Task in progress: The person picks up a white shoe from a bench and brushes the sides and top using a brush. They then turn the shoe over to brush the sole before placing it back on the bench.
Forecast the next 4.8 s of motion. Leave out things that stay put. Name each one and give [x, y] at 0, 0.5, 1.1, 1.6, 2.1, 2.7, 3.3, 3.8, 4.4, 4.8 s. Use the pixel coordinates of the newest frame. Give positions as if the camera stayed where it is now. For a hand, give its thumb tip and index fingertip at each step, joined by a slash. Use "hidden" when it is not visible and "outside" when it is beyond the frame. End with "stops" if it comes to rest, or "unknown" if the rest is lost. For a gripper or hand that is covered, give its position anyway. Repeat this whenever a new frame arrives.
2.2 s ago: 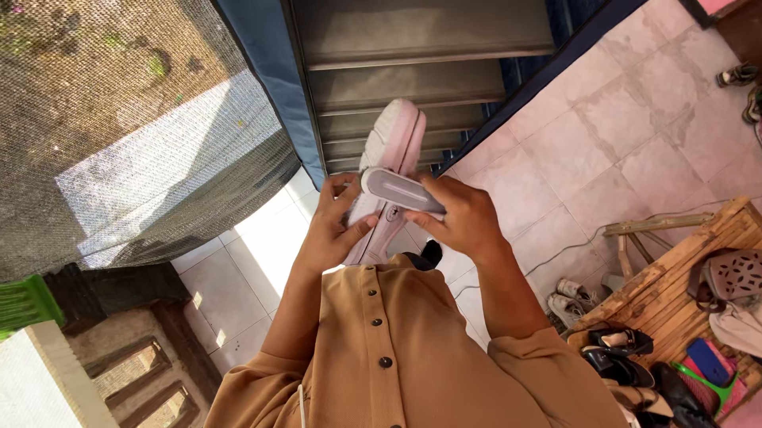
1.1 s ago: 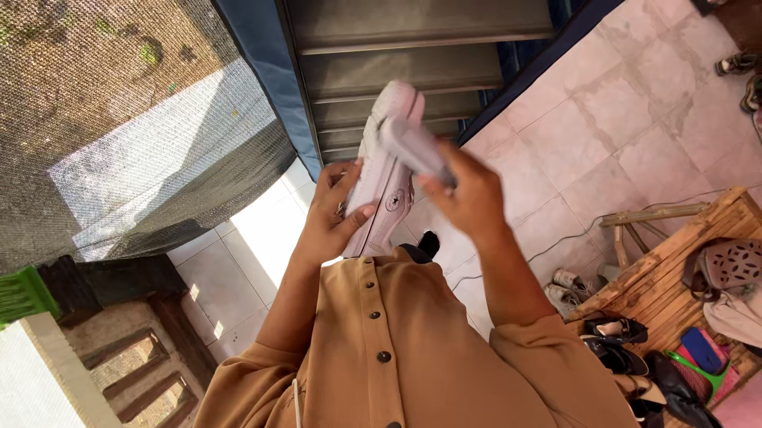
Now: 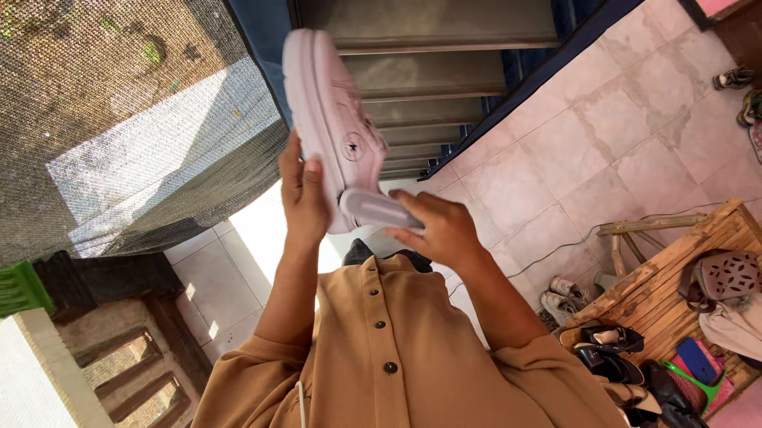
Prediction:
white sneaker with star logo: [333, 128] [317, 134] [327, 147] [303, 141] [306, 135] [391, 160] [375, 149] [341, 150] [306, 147] [310, 147]
white and grey shoe brush: [379, 210] [392, 204] [376, 214] [376, 214] [373, 200] [411, 167] [395, 188] [368, 216] [401, 187] [395, 214]
left hand: [315, 160]/[300, 127] [300, 167]/[282, 137] [310, 173]/[295, 145] [291, 174]/[269, 146] [303, 167]/[275, 143] [382, 193]/[367, 157] [366, 183]/[349, 149] [304, 182]/[308, 148] [303, 169]/[274, 152] [299, 166]/[280, 149]
right hand: [389, 233]/[395, 194] [400, 230]/[407, 187] [382, 240]/[389, 196] [381, 238]/[389, 194] [374, 224]/[392, 185] [407, 193]/[432, 152] [396, 214]/[414, 170] [377, 243]/[387, 197] [402, 212]/[419, 171] [399, 234]/[409, 196]

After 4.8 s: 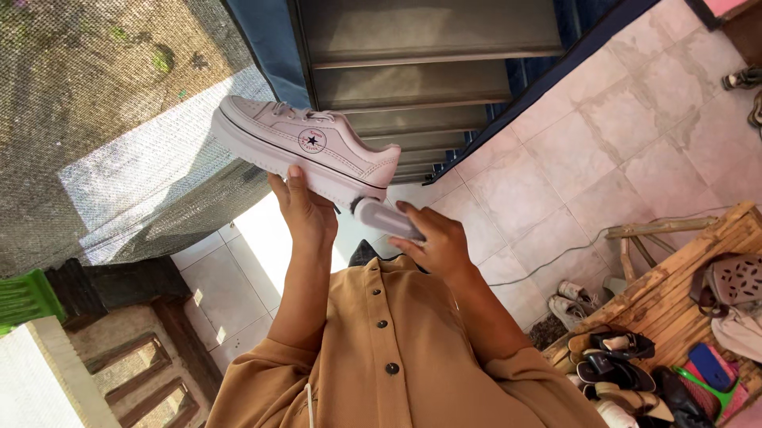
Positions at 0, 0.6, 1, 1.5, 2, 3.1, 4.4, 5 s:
white sneaker with star logo: [305, 150] [315, 163] [333, 167] [351, 150] [394, 126] [324, 116] [304, 111] [259, 37]
white and grey shoe brush: [387, 219] [423, 173] [428, 186] [394, 211] [402, 197] [433, 192] [361, 189] [373, 124]
left hand: [293, 168]/[275, 150] [290, 175]/[295, 156] [294, 175]/[323, 159] [349, 192]/[331, 165] [425, 211]/[375, 168] [341, 146]/[290, 127] [318, 106]/[269, 99] [332, 122]/[307, 86]
right hand: [390, 239]/[401, 202] [418, 198]/[430, 176] [401, 219]/[411, 201] [397, 224]/[401, 201] [415, 199]/[416, 178] [437, 199]/[432, 178] [365, 200]/[366, 181] [361, 144]/[377, 129]

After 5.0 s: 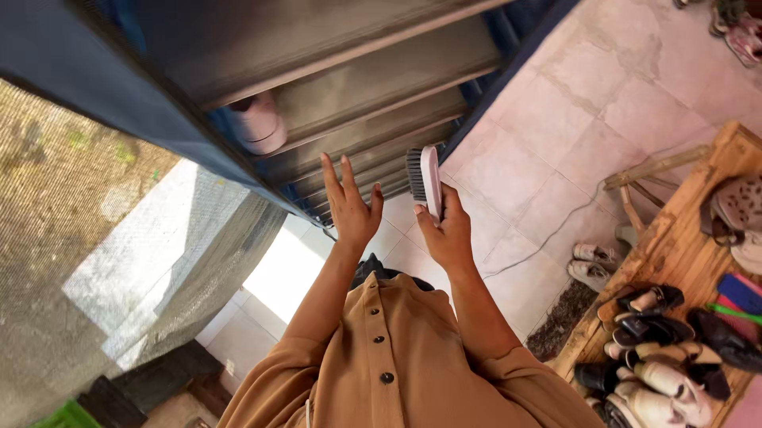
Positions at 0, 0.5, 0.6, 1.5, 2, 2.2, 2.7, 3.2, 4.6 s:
white sneaker with star logo: hidden hidden hidden outside outside outside outside outside [718, 394]
white and grey shoe brush: [426, 181] [608, 183] [656, 209] outside [751, 374] [710, 387] outside [634, 409] outside
left hand: [376, 183]/[344, 157] [544, 172]/[540, 138] [597, 190]/[600, 156] [743, 234]/[757, 226] [751, 313]/outside [742, 340]/[752, 345] [712, 406]/[719, 416] [709, 416]/[713, 424] [726, 354]/[689, 351]
right hand: [419, 207]/[431, 184] [589, 202]/[600, 192] [635, 227]/[650, 219] outside [735, 358]/[720, 365] [695, 373]/[686, 381] [633, 419]/[623, 425] [631, 404]/[617, 402] [760, 404]/[730, 398]

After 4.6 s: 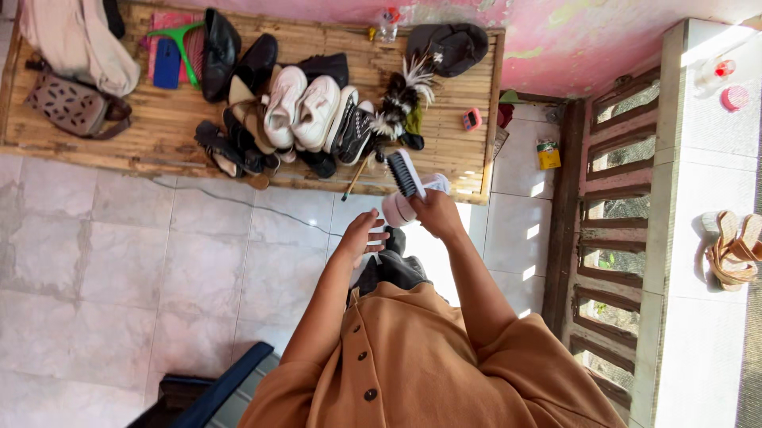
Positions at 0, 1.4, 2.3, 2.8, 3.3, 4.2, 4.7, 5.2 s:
white sneaker with star logo: [412, 202] [224, 343] outside outside outside outside stops
white and grey shoe brush: [406, 175] [188, 319] outside outside outside outside outside outside
left hand: [374, 211]/[379, 214] [283, 360]/[225, 388] outside outside outside outside outside outside
right hand: [411, 197]/[415, 206] [233, 301]/[186, 300] outside outside outside outside outside outside

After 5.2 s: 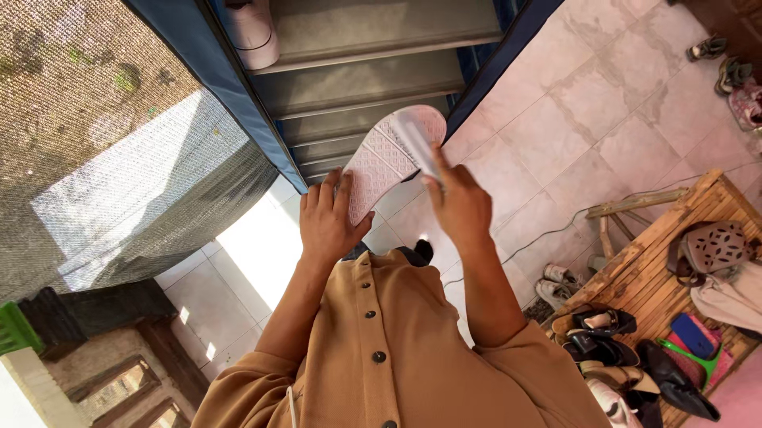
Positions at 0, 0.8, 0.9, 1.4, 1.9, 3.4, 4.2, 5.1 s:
white sneaker with star logo: [388, 159] [397, 162] [397, 163] [396, 163] [391, 162] [300, 122] [280, 146] [357, 139]
white and grey shoe brush: [414, 144] [417, 153] [445, 140] [446, 138] [419, 152] [374, 202] [379, 197] [410, 176]
left hand: [369, 215]/[348, 173] [375, 218]/[355, 176] [375, 219]/[356, 177] [376, 217]/[355, 177] [373, 217]/[347, 177] [316, 176]/[303, 161] [297, 196]/[294, 178] [340, 193]/[348, 172]
right hand: [420, 184]/[425, 150] [429, 192]/[432, 157] [446, 178]/[457, 144] [447, 175]/[460, 141] [426, 189]/[440, 152] [391, 228]/[393, 194] [394, 221]/[397, 187] [427, 204]/[432, 165]

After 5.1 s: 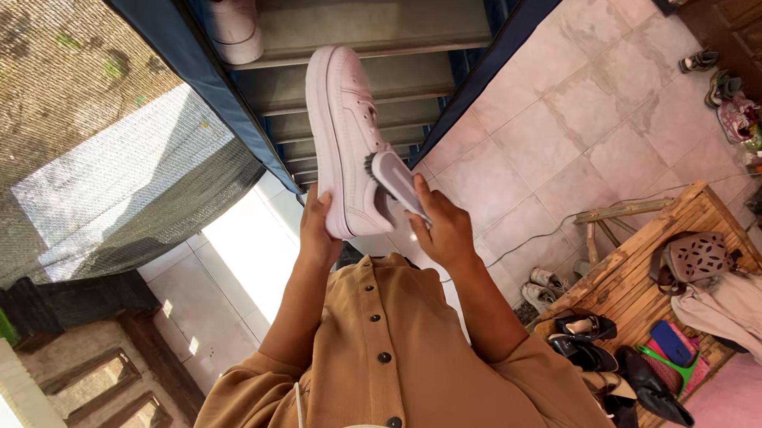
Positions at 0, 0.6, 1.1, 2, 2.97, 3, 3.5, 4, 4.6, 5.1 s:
white sneaker with star logo: [346, 143] [362, 152] [360, 168] [383, 183] [392, 183] [391, 184] [387, 180] [377, 173] [358, 161] [385, 185]
white and grey shoe brush: [396, 184] [402, 184] [391, 192] [431, 146] [434, 148] [425, 165] [435, 134] [429, 130] [405, 166] [452, 114]
left hand: [324, 194]/[334, 174] [360, 206]/[349, 173] [371, 225]/[332, 175] [375, 243]/[358, 192] [386, 242]/[374, 196] [387, 243]/[375, 197] [366, 236]/[361, 189] [352, 222]/[352, 182] [330, 206]/[334, 167] [345, 229]/[359, 193]
right hand: [410, 213]/[420, 175] [404, 214]/[421, 174] [404, 220]/[410, 179] [443, 178]/[450, 137] [446, 188]/[446, 144] [444, 194]/[441, 149] [446, 169]/[459, 127] [438, 166]/[452, 122] [421, 194]/[430, 156] [453, 150]/[473, 110]

